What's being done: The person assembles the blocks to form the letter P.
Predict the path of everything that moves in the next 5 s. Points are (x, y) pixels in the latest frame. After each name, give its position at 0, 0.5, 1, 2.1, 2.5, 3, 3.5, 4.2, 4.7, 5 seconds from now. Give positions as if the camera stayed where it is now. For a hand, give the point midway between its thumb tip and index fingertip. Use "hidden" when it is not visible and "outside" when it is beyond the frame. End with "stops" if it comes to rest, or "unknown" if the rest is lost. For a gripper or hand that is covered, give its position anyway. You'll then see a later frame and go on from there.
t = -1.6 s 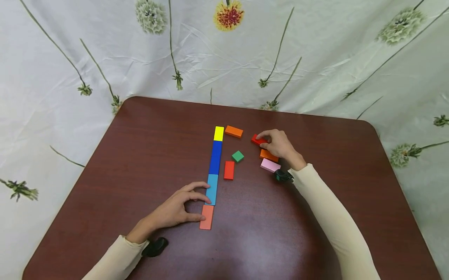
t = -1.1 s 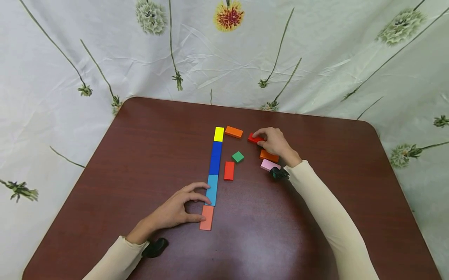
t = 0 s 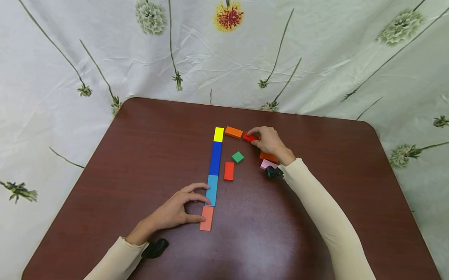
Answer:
right hand: (241, 139) (242, 138) (232, 134) (229, 133) (237, 134) (240, 134) (238, 133) (249, 140) (259, 155) (259, 156)

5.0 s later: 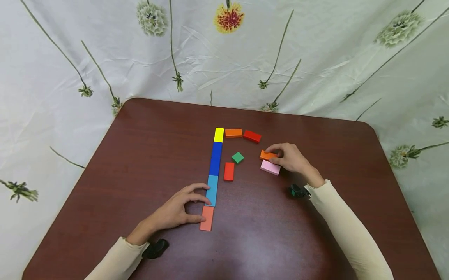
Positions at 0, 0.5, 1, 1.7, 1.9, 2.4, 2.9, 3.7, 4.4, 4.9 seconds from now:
orange rectangular block: (269, 156) (270, 153) (270, 149) (269, 148) stops
right hand: (259, 156) (260, 152) (259, 147) (259, 151) (258, 151) (256, 151) (256, 151) (261, 167) (263, 171) (258, 168)

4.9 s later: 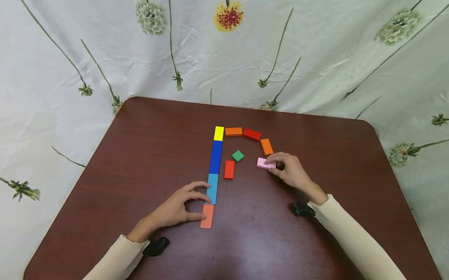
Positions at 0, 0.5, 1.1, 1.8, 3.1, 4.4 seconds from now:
pink rectangular block: (267, 163) (261, 162) (256, 160) (257, 159) hidden (258, 157)
right hand: (258, 167) (251, 164) (246, 161) (247, 160) (236, 156) (255, 157)

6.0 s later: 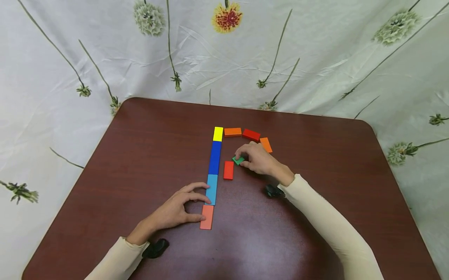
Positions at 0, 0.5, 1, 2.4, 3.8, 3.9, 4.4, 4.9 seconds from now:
green square block: (239, 160) (242, 172) stops
red rectangular block: (229, 170) (229, 170) (229, 172) (237, 158) stops
right hand: (229, 162) (231, 173) (222, 167) (231, 160) (234, 158) (233, 158) (234, 170) (233, 176)

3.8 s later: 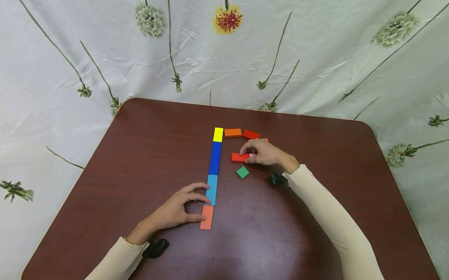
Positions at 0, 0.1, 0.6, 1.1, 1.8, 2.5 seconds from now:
green square block: (243, 172) (243, 172) (243, 172) (242, 172) (239, 171) (226, 156)
right hand: (234, 158) (233, 158) (234, 171) (234, 177) (229, 173) (216, 157)

